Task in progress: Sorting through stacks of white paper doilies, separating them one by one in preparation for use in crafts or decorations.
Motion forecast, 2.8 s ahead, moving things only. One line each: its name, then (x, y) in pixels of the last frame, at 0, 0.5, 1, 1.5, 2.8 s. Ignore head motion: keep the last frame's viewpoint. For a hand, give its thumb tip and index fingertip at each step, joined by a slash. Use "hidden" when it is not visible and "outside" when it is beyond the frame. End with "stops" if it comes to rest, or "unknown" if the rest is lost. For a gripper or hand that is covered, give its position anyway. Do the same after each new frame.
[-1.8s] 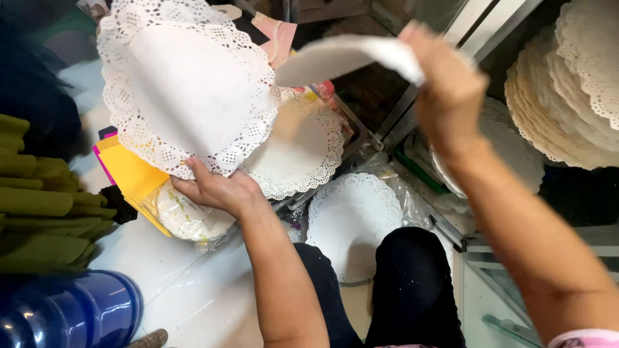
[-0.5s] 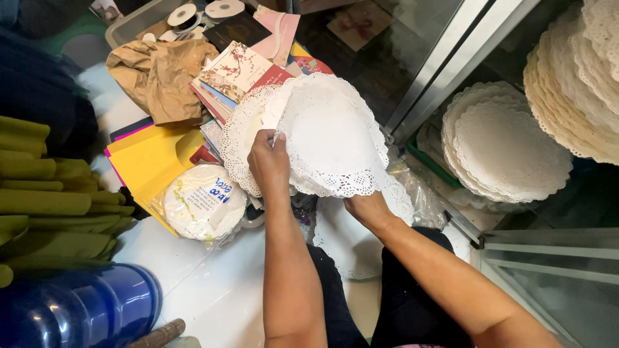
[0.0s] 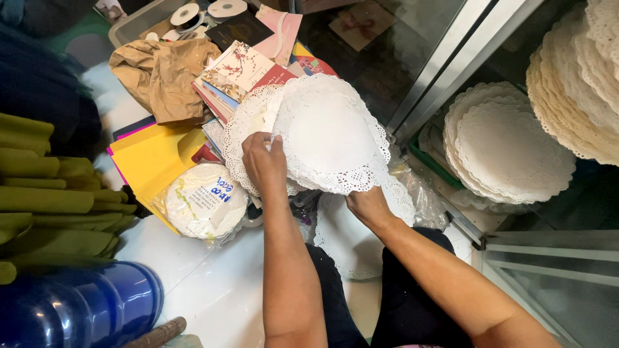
stack of large white doilies: (327, 133) (328, 132) (340, 127) (337, 132) outside
left hand: (277, 141)/(274, 140) (288, 145)/(280, 138) (288, 145)/(277, 132) (284, 143)/(278, 127) (327, 136)/(315, 101)
right hand: (348, 185)/(347, 191) (352, 190)/(353, 196) (393, 145)/(412, 135) (407, 131)/(379, 131) outside

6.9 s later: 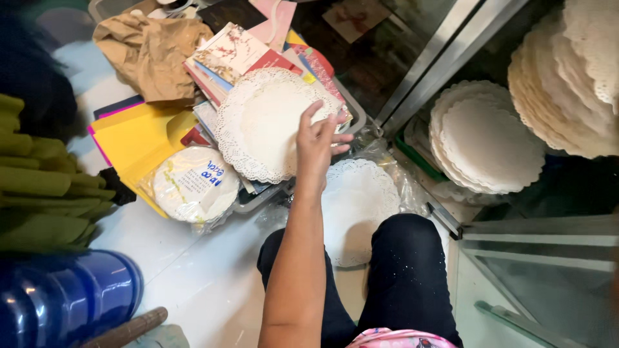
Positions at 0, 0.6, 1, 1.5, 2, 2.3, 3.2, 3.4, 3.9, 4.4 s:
pile of mixed lace doilies: (278, 124) (278, 124) (281, 119) (283, 119) (280, 92) (273, 114) (269, 118) stops
left hand: (331, 117)/(321, 103) (303, 127)/(291, 112) (314, 133)/(303, 120) (323, 149)/(313, 117) (254, 118)/(267, 87) (273, 133)/(277, 109) (316, 136)/(288, 121) (305, 130)/(285, 126) (253, 116)/(255, 124) (253, 122)/(249, 122)
right hand: (563, 70)/(583, 55) (342, 131)/(344, 121) (333, 136)/(335, 137) (340, 128)/(337, 125) (333, 136)/(329, 131) (318, 143)/(318, 142) (319, 136)/(312, 133) (315, 139)/(307, 135) (316, 151)/(315, 142) (306, 152)/(302, 134)

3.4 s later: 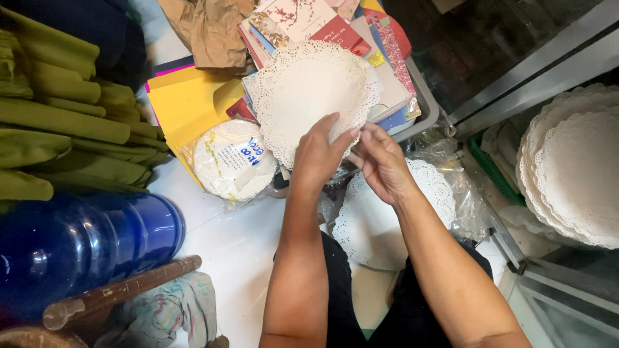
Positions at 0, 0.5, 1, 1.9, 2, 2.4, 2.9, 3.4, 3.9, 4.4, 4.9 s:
pile of mixed lace doilies: (314, 103) (315, 107) (314, 104) (340, 96) stops
left hand: (355, 127)/(333, 115) (297, 101)/(300, 107) (296, 107)/(294, 104) (295, 111)/(275, 104) (296, 112)/(275, 101) (298, 116)/(277, 101) (300, 118)/(274, 93) (327, 116)/(297, 89) (361, 131)/(361, 110) (337, 119)/(344, 91) (337, 113)/(351, 97)
right hand: (366, 135)/(359, 126) (367, 145)/(367, 133) (353, 148)/(353, 126) (396, 131)/(392, 126) (398, 127)/(391, 126) (388, 128)/(389, 127) (400, 124)/(396, 125) (391, 127)/(394, 124) (386, 120)/(391, 120) (392, 127)/(396, 121) (395, 126)/(403, 114)

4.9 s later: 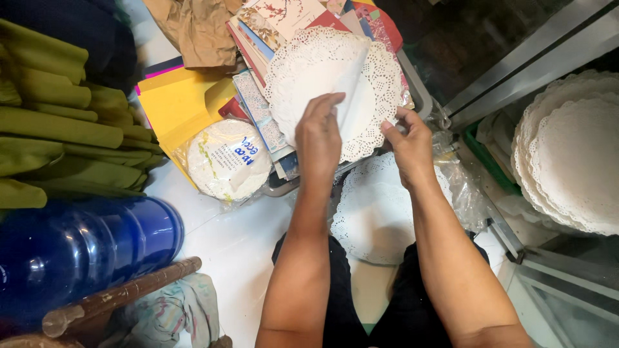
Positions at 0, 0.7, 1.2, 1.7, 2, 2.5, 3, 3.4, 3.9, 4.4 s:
left hand: (326, 112)/(340, 95) (367, 123)/(361, 110) (367, 121)/(364, 116) (368, 120)/(365, 115) (368, 119)/(366, 115) (359, 119)/(361, 116) (361, 116)/(363, 116) stops
right hand: (386, 123)/(394, 110) (376, 125)/(370, 113) (366, 134)/(370, 114) (364, 133)/(368, 111) (364, 131)/(367, 111) (386, 124)/(385, 111) (384, 126)/(378, 115) (382, 127)/(378, 117) (376, 129)/(377, 117) (373, 128)/(376, 118)

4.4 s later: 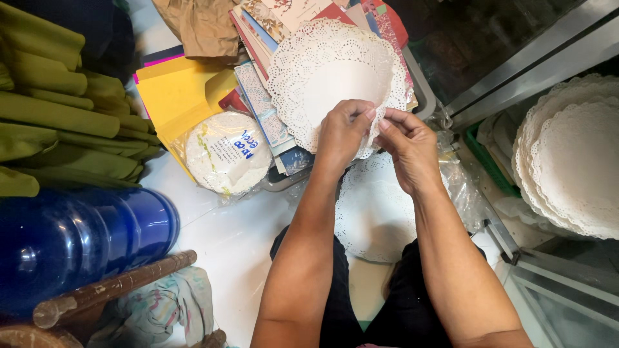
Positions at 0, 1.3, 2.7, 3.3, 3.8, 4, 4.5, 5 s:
small white paper doily: (354, 91) (364, 76) (607, 160) (599, 168) stops
left hand: (370, 109)/(372, 109) (347, 88)/(349, 86) (442, 120)/(435, 97) (360, 100)/(355, 76) (380, 137)/(384, 110) (386, 144)/(383, 112) (384, 140)/(380, 114) (380, 136)/(378, 126)
right hand: (380, 122)/(383, 111) (385, 123)/(389, 103) (594, 209)/(603, 208) (458, 145)/(466, 123) (402, 139)/(403, 122) (404, 138)/(403, 119) (402, 140)/(400, 119) (399, 140)/(397, 124)

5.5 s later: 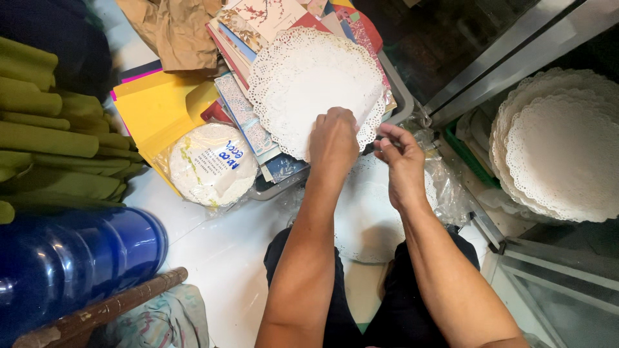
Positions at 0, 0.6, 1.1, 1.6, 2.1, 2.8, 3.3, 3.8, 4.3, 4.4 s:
small white paper doily: (326, 101) (334, 100) (372, 112) (508, 149) (569, 173) (571, 157) stops
left hand: (352, 127)/(352, 127) (364, 119)/(365, 123) (339, 103)/(326, 87) (444, 131)/(408, 124) (506, 182)/(522, 154) (498, 151)/(500, 127) (382, 98)/(384, 79) (341, 124)/(344, 107) (369, 150)/(364, 124) (369, 149)/(365, 123)
right hand: (384, 139)/(383, 126) (376, 129)/(366, 116) (400, 138)/(406, 124) (531, 178)/(542, 154) (558, 219)/(571, 212) (576, 199)/(608, 208) (577, 188)/(617, 178) (386, 140)/(385, 127) (382, 145)/(378, 133) (384, 144)/(379, 131)

